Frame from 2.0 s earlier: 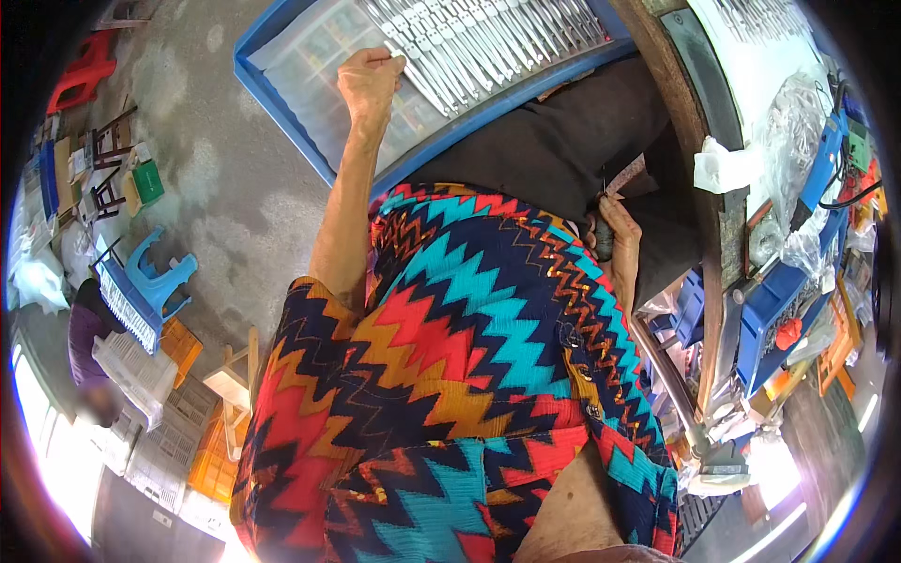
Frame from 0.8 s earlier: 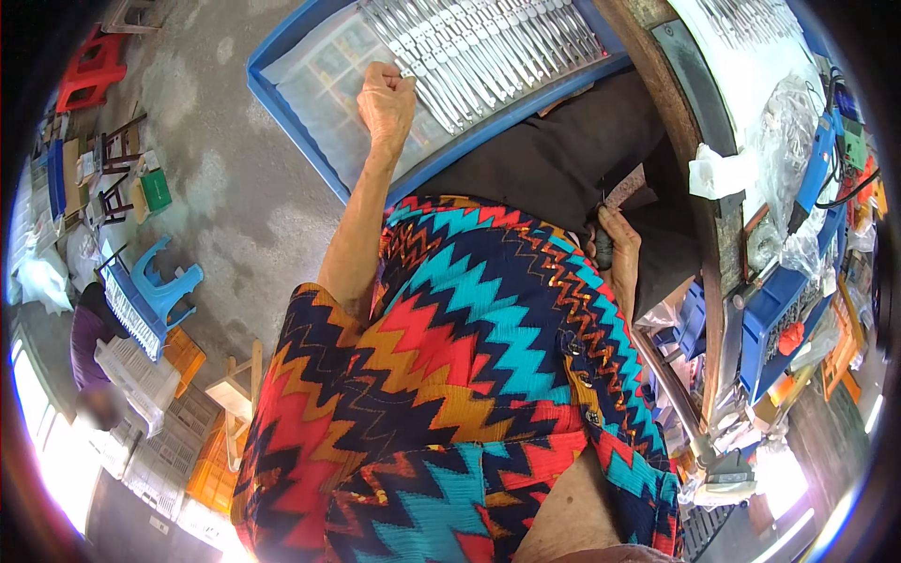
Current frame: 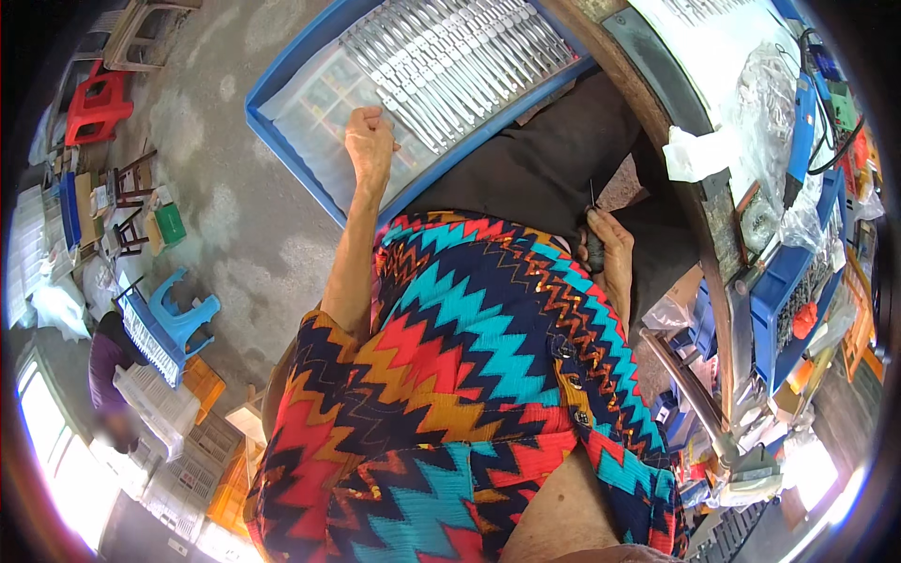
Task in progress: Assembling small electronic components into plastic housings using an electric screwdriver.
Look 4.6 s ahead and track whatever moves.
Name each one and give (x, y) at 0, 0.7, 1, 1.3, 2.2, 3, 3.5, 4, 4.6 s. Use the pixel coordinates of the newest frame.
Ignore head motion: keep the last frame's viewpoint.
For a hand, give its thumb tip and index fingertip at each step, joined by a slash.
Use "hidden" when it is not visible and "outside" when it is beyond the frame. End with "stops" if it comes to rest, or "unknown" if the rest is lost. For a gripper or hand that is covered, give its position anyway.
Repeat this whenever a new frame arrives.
left hand: (389, 120)/(384, 112) (395, 122)/(385, 108) (390, 117)/(380, 105) (391, 103)/(380, 103) (390, 105)/(381, 110) (396, 103)/(384, 105) (390, 102)/(383, 103) (375, 105)/(378, 104) (548, 164)/(551, 156)

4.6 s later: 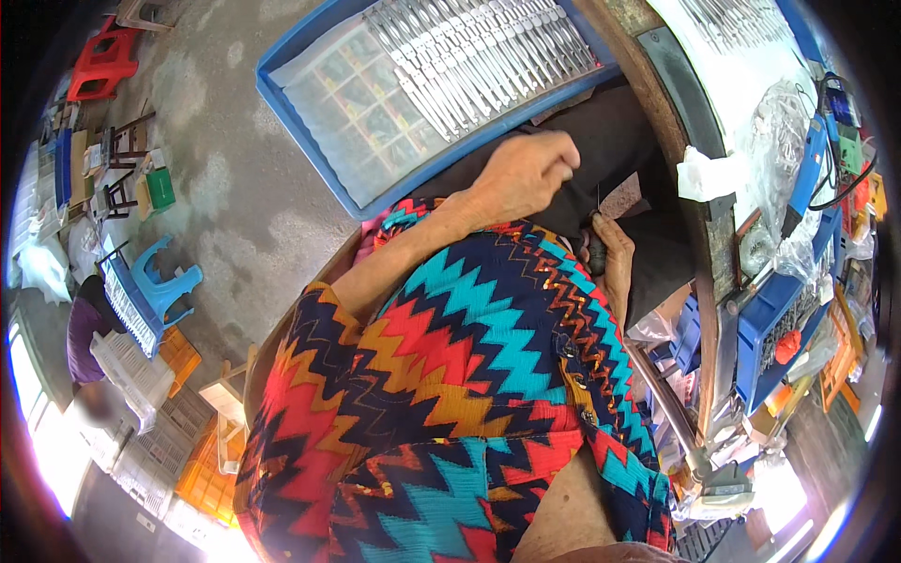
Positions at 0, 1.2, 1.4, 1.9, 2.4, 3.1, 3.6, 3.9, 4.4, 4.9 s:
small hand screwdriver with dark handle: (597, 248) (599, 250) (597, 249) (587, 244) (590, 239) (767, 225) (779, 178) stops
blue electric screwdriver: (811, 169) (811, 169) (811, 169) (811, 169) (811, 169) (811, 169) (811, 169) (814, 172) (806, 154) (858, 250)
left hand: (563, 165)/(566, 158) (568, 187)/(568, 180) (566, 184)/(564, 176) (560, 185)/(558, 183) (638, 151)/(640, 147) (717, 96)/(720, 92) (715, 101)/(720, 98) (713, 103)/(718, 101) (719, 106)/(726, 106) (732, 64)/(735, 61)
right hand: (598, 217)/(592, 224) (600, 219)/(593, 226) (597, 216)/(589, 222) (587, 221)/(580, 229) (589, 218)/(578, 216) (750, 214)/(757, 204) (766, 169)/(777, 169) (793, 211)/(807, 208) (786, 182)/(821, 173) (850, 240)/(861, 227)

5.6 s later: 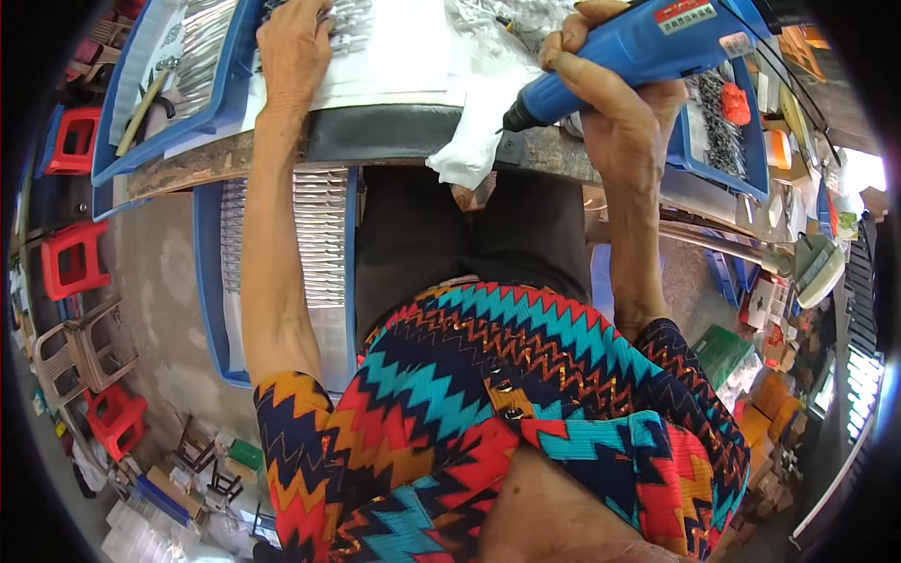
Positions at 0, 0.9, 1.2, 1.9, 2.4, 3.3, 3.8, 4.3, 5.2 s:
blue electric screwdriver: (645, 45) (629, 78) (630, 77) (635, 82) (630, 82) (637, 85) (621, 71) (618, 64) (615, 67)
thin metal rod with white plastic housing: hidden (455, 148) (476, 155) (475, 158) (474, 159) (475, 160) (474, 161) (473, 156) hidden
left hand: (329, 18)/(331, 1) (468, 151)/(457, 125) (487, 167)/(483, 150) (490, 164)/(475, 140) stops
right hand: (567, 60)/(589, 7) (537, 87)/(566, 52) (536, 85)/(568, 53) (547, 64)/(576, 43) (542, 59)/(567, 40) (514, 76)/(535, 65) (487, 77)/(505, 73) (508, 57)/(536, 36) (512, 52)/(529, 42)

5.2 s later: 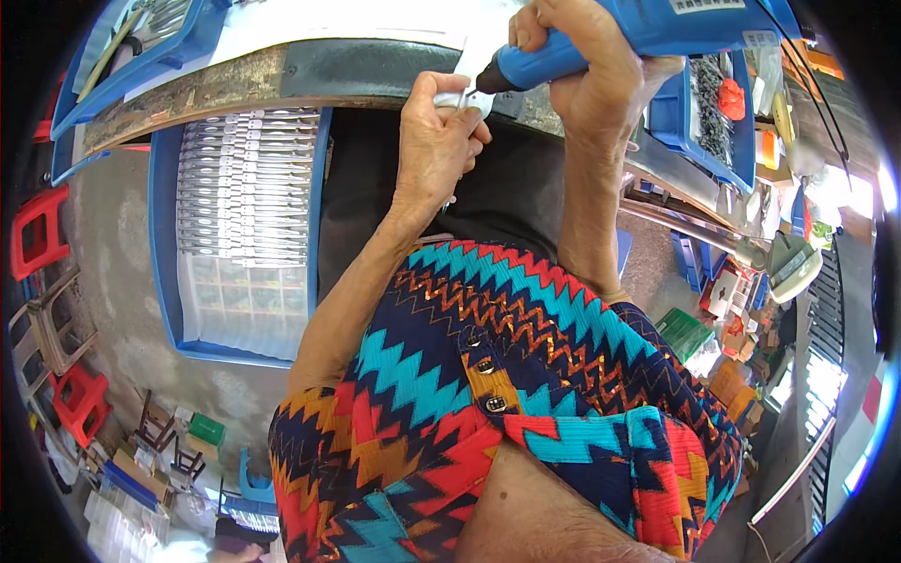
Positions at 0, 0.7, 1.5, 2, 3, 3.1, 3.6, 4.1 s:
blue electric screwdriver: (645, 25) (593, 0) (646, 48) (642, 44) (648, 52) (654, 46) (664, 42) (675, 45)
thin metal rod with white plastic housing: hidden (463, 99) (424, 64) (301, 27) (295, 22) stops
thin metal rod with white plastic housing: hidden hidden hidden hidden outside outside (466, 105) (464, 104)
right hand: outside outside (547, 19)/(576, 14) (528, 24)/(560, 12) (537, 25)/(567, 15) (544, 19)/(568, 12) (568, 13)/outside (580, 10)/outside

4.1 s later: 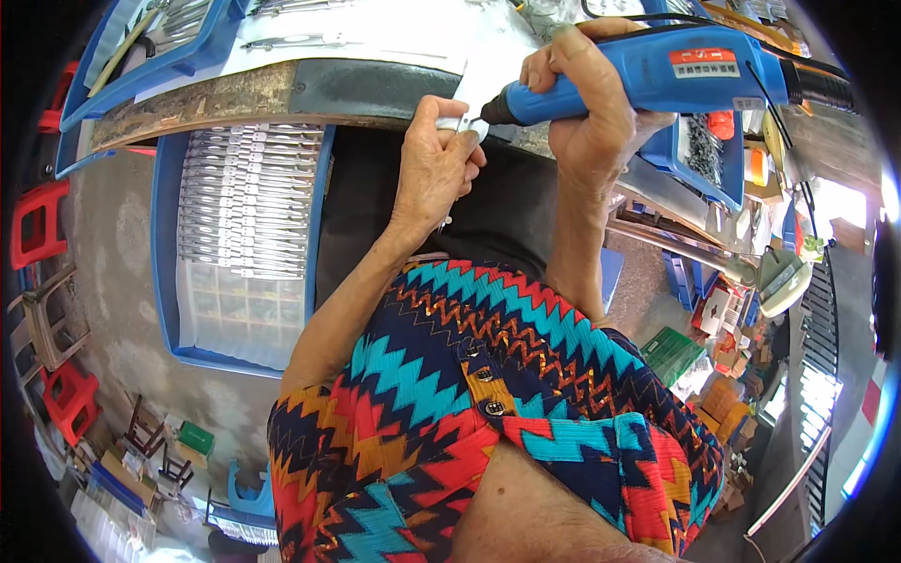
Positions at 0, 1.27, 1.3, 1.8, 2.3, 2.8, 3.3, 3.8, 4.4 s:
blue electric screwdriver: (659, 73) (649, 70) (649, 70) (637, 47) (646, 60) (647, 62) (629, 52) (622, 37) (639, 73)
thin metal rod with white plastic housing: (462, 127) (462, 122) (462, 123) (461, 128) (460, 126) (459, 126) (460, 124) (457, 127) (426, 83)
left hand: (479, 134)/(466, 115) (478, 136)/(470, 115) (478, 137)/(470, 115) (475, 137)/(467, 116) (476, 131)/(467, 116) (476, 130)/(469, 116) (475, 131)/(469, 115) (470, 134)/(463, 117) (428, 88)/(430, 78)
right hand: (572, 42)/(591, 21) (554, 29)/(577, 28) (555, 31)/(577, 31) (529, 27)/(556, 18) (569, 23)/(583, 10) (573, 24)/(591, 11) (516, 25)/(544, 18) (516, 29)/(524, 9) (547, 46)/(571, 29)

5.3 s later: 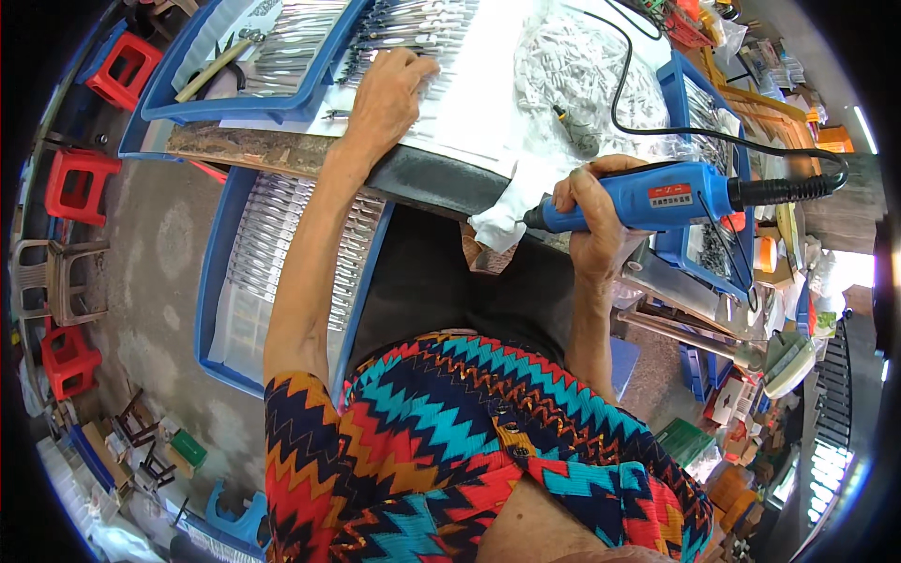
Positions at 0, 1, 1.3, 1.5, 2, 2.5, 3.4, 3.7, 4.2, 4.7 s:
blue electric screwdriver: (648, 197) (657, 195) (657, 196) (664, 206) (662, 201) (655, 198) (644, 181) (657, 190) (649, 187) (634, 164)
thin metal rod with white plastic housing: (422, 79) (478, 181) (507, 226) stops
left hand: (423, 84)/(434, 72) (488, 191)/(486, 167) (512, 236)/(514, 215) stops
right hand: (576, 174)/(599, 162) (588, 167)/(601, 164) (593, 171)/(603, 159) (602, 175)/(614, 163) (602, 169)/(621, 157) (596, 167)/(616, 155) (562, 162)/(585, 155) (584, 164)/(605, 152) (587, 161)/(602, 150) (550, 146)/(564, 148)

